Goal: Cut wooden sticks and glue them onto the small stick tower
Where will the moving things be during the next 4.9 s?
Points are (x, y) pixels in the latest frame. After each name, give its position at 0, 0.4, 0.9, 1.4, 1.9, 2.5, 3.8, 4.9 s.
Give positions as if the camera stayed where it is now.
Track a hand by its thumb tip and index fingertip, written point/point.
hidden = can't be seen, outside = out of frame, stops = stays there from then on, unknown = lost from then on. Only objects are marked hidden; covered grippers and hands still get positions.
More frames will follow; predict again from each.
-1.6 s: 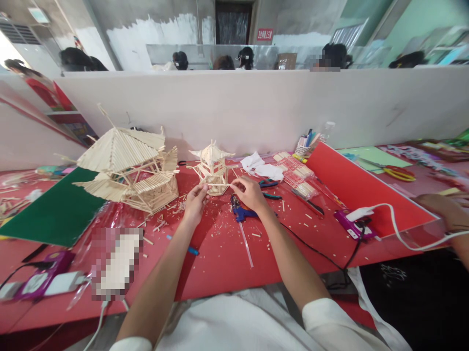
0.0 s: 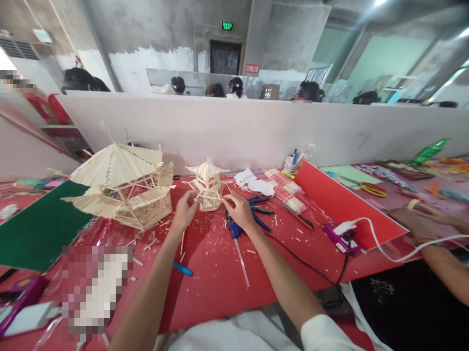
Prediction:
right hand: (223, 201)/(221, 201) (224, 201)/(222, 202) (228, 199)/(226, 200) (230, 196)/(225, 195) (230, 196)/(225, 193) (230, 197)/(224, 192) (203, 264)/(205, 254) (215, 234)/(212, 231)

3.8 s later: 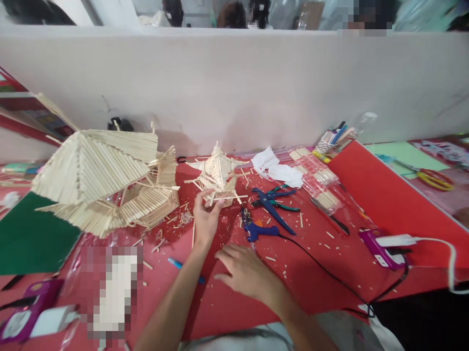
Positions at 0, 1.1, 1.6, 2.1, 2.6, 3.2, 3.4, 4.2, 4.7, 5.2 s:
blue marker pen: (182, 268) (182, 268) (213, 250) (217, 247) (225, 230) hidden hidden (258, 217) (244, 179) (240, 182)
right hand: (216, 276)/(218, 263) (230, 247)/(225, 242) (225, 253)/(217, 251) (226, 248)/(220, 251) (226, 234)/(226, 230) (230, 229)/(224, 226) (230, 231)/(226, 220) (257, 211)/(243, 207) (234, 187)/(235, 193) (232, 189)/(234, 194)

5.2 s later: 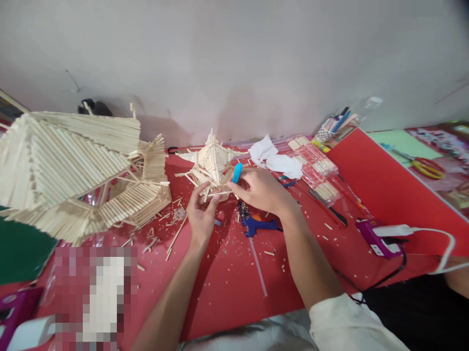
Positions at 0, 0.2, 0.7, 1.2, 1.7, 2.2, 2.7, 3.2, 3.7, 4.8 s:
thin wooden stick: (224, 192) (223, 193) (221, 194) (221, 194) (220, 195) (222, 198) (201, 242) (200, 240) stops
blue marker pen: (237, 175) (236, 176) (233, 180) (233, 181) (233, 182) (248, 176) (262, 242) (233, 250) hidden hidden
left hand: (219, 194)/(209, 183) (219, 194)/(209, 183) (220, 194)/(210, 183) (219, 194)/(210, 183) (218, 194)/(210, 183) (218, 197)/(197, 180) (191, 239)/(189, 239) (188, 243)/(190, 243) (139, 274)/(112, 257) unknown
right hand: (228, 183)/(230, 188) (228, 184)/(229, 189) (226, 187)/(230, 192) (227, 187)/(232, 193) (226, 188)/(228, 193) (232, 184)/(234, 190) (258, 241)/(243, 233) (230, 247)/(227, 246) (230, 238)/(221, 231) (222, 234)/(213, 227)

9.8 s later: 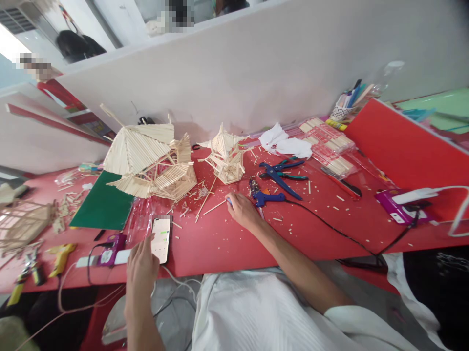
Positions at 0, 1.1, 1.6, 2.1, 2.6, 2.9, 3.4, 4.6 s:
thin wooden stick: (215, 208) hidden hidden (226, 203) stops
blue marker pen: (229, 202) hidden hidden (236, 195) (236, 206) (234, 206) hidden hidden
left hand: (151, 253)/(156, 232) (222, 209)/(232, 202) (221, 211)/(230, 206) (218, 208)/(225, 201) (219, 207)/(221, 203) (219, 207)/(224, 204) (218, 205)/(221, 201) (221, 204)/(224, 199)
right hand: (230, 203)/(227, 202) (240, 196)/(237, 205) (233, 196)/(235, 207) (233, 197)/(229, 186) (235, 202)/(226, 196) (231, 204)/(224, 202) (229, 203)/(225, 205) (230, 200)/(227, 200)

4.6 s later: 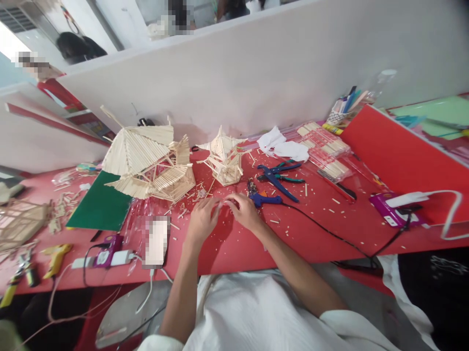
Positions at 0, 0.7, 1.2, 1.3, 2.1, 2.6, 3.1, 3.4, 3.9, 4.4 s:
thin wooden stick: (221, 204) (229, 196) (232, 195) (231, 195) (226, 194) (221, 195) (234, 179) (233, 175) stops
left hand: (219, 206)/(222, 200) (220, 203)/(222, 203) (220, 203)/(221, 204) (219, 203)/(220, 204) (214, 200)/(215, 201) (209, 195)/(209, 196) (226, 180)/(225, 182) (229, 175)/(228, 178) stops
right hand: (228, 201)/(225, 202) (236, 191)/(238, 190) (244, 186)/(246, 185) (243, 186)/(245, 185) (240, 189)/(241, 189) (235, 193)/(237, 191) (245, 177)/(250, 172) (243, 171)/(248, 168) stops

